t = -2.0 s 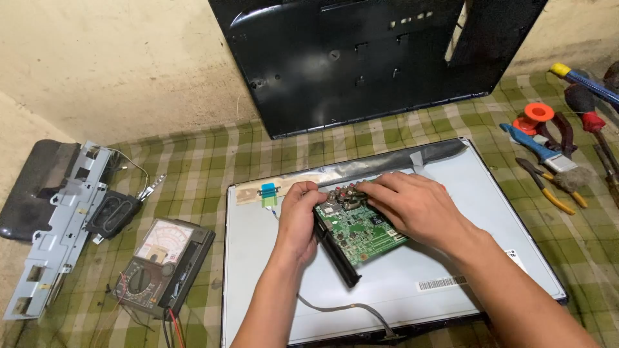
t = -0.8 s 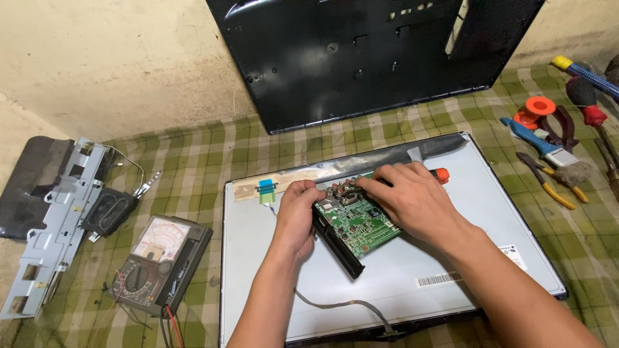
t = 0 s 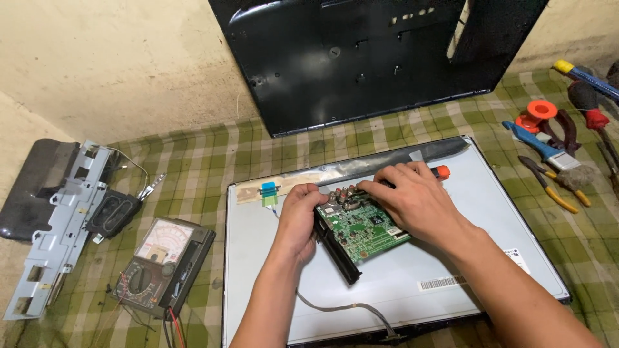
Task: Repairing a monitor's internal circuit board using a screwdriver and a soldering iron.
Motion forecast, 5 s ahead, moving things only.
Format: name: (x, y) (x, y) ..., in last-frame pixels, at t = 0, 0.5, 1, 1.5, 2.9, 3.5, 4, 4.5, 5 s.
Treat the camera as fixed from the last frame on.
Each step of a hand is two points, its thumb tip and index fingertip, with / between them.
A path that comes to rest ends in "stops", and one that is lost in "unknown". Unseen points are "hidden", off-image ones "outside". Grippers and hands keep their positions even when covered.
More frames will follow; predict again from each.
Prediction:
green circuit board: (360, 228) (357, 225) (357, 226) (356, 227) (354, 204) (349, 204) (350, 203) (363, 218) (363, 220)
orange and black utility knife: (412, 178) (414, 183) (411, 182) (411, 182) (444, 169) (469, 194) (469, 194) (469, 194) (436, 164)
blue-handled paintbrush: (546, 152) (546, 152) (546, 152) (546, 152) (546, 152) (582, 106) (378, 165) (509, 134) (506, 157)
left hand: (330, 200)/(321, 190) (326, 198)/(317, 189) (327, 199)/(319, 188) (325, 200)/(316, 190) (318, 184)/(291, 168) (315, 181)/(315, 173) (313, 179)/(317, 177) (326, 188)/(329, 183) (319, 188)/(319, 198)
right hand: (372, 194)/(363, 188) (373, 193)/(364, 187) (373, 194)/(366, 188) (375, 193)/(367, 188) (450, 157)/(454, 162) (569, 125)/(586, 125) (371, 170)/(368, 163) (500, 149)/(512, 139) (421, 174)/(425, 150)

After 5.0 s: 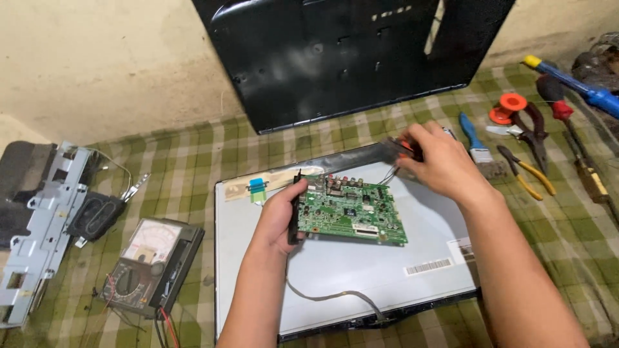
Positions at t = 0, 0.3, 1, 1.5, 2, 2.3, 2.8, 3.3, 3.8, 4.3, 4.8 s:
green circuit board: (348, 211) (344, 212) (347, 211) (347, 209) (348, 207) (348, 209) (348, 209) (348, 208) (347, 208) (336, 201) (337, 211)
orange and black utility knife: (414, 155) (375, 178) (389, 176) (392, 176) (394, 173) (399, 175) (394, 175) (395, 173) (394, 174) (447, 168) (453, 164)
blue-handled paintbrush: (477, 146) (477, 146) (477, 146) (477, 146) (477, 146) (477, 146) (477, 146) (477, 146) (477, 146) (477, 146) (457, 108)
left hand: (305, 182)/(305, 191) (304, 185)/(304, 184) (304, 187)/(298, 183) (305, 187)/(298, 182) (306, 186)/(298, 181) (307, 186)/(299, 182) (306, 184)/(299, 180) (306, 184)/(299, 180) (305, 186)/(297, 182) (292, 181)/(297, 184) (292, 186)/(295, 180)
right hand: (401, 165)/(404, 142) (362, 180)/(356, 174) (359, 184)/(354, 182) (359, 184)/(352, 186) (358, 183)/(354, 184) (361, 179)/(357, 177) (360, 183)/(356, 183) (362, 181)/(357, 178) (359, 182)/(356, 180) (428, 148)/(430, 140) (446, 123)/(467, 106)

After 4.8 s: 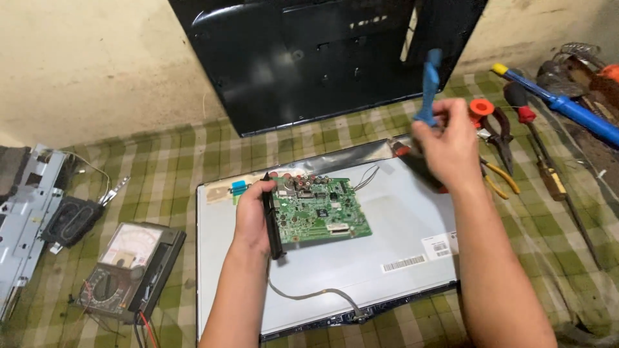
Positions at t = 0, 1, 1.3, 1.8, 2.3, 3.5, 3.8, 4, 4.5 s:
green circuit board: (317, 210) (312, 205) (314, 205) (320, 206) (326, 209) (320, 199) (292, 179) (318, 189) (346, 216)
blue-handled paintbrush: (427, 111) (339, 192) (345, 189) (349, 169) (364, 148) (405, 148) (427, 143) stops
left hand: (273, 186)/(276, 180) (281, 191)/(284, 185) (279, 193)/(280, 185) (281, 193)/(277, 186) (287, 196)/(273, 177) (279, 191)/(268, 170) (255, 188)/(247, 174) (279, 186)/(274, 180) (314, 193)/(302, 205)
right hand: (419, 125)/(437, 109) (346, 192)/(336, 186) (360, 198)/(346, 183) (355, 178)/(354, 165) (361, 160)/(367, 144) (408, 146)/(418, 130) (384, 148)/(387, 153) (349, 172)/(359, 155) (381, 147)/(377, 139)

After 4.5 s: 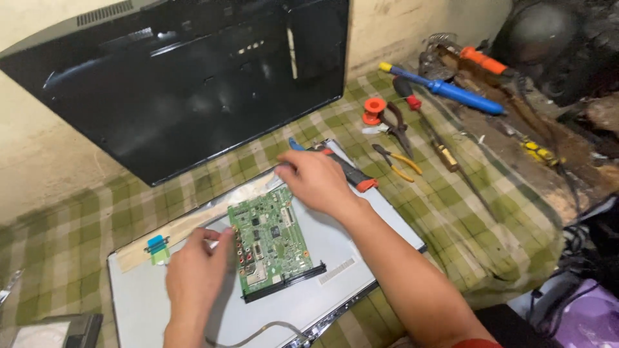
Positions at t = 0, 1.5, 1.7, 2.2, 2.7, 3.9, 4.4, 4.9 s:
dark red-handled pliers: (398, 129) (388, 118) (399, 116) (395, 125) stops
left hand: (228, 230)/(222, 245) (245, 236)/(237, 218) (246, 237)/(237, 219) (246, 237)/(238, 221) (254, 235)/(256, 222) (246, 239)/(249, 238) (239, 243)/(238, 246) (235, 243)/(241, 237)
right hand: (280, 167)/(279, 160) (383, 135)/(388, 133) (386, 139)/(392, 128) (400, 112)/(409, 124) (267, 233)/(274, 233) (366, 124)/(359, 128) unknown

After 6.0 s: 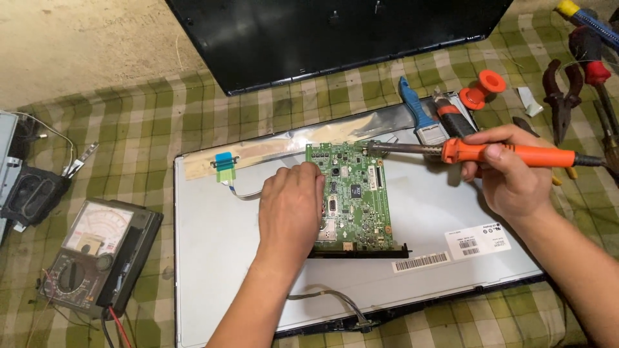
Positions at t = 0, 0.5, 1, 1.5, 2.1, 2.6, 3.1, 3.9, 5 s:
orange soldering iron: (474, 152) (461, 161) (455, 164) (452, 174) (453, 179) (451, 180) (452, 180) (458, 179) (456, 183)
left hand: (320, 178)/(315, 180) (325, 176)/(324, 178) (326, 175)/(324, 178) (326, 174)/(324, 176) (323, 171)/(321, 172) stops
right hand: (487, 149)/(471, 143) (468, 161)/(454, 152) (458, 167)/(445, 156) (450, 181)/(445, 165) (447, 190)/(441, 176) (447, 191)/(441, 177) (448, 191)/(441, 177) (458, 189)/(450, 171) (452, 192)/(445, 178)

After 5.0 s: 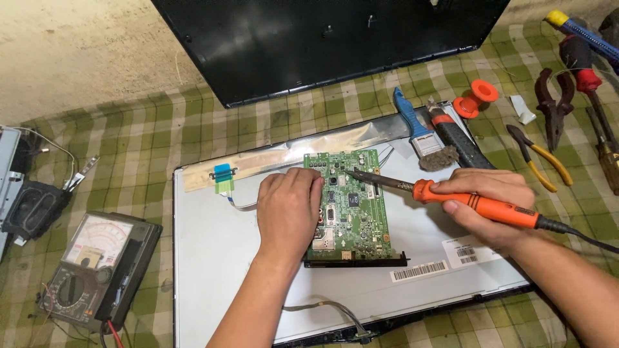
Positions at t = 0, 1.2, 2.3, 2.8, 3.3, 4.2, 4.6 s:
green circuit board: (348, 208) (348, 213) (360, 244) stops
orange soldering iron: (445, 194) (454, 175) (492, 159) (473, 172) (464, 174) stops
left hand: (319, 179)/(318, 180) (308, 179)/(307, 181) (328, 194)/(327, 194) (322, 198)/(327, 200) (321, 199)/(327, 201) (324, 200)/(330, 201) (327, 195)/(327, 197)
right hand: (446, 201)/(439, 188) (445, 205)/(438, 180) (503, 153)/(492, 151) (477, 163)/(466, 166) (467, 163)/(456, 166) (462, 161)/(450, 162) (461, 168)/(453, 165)

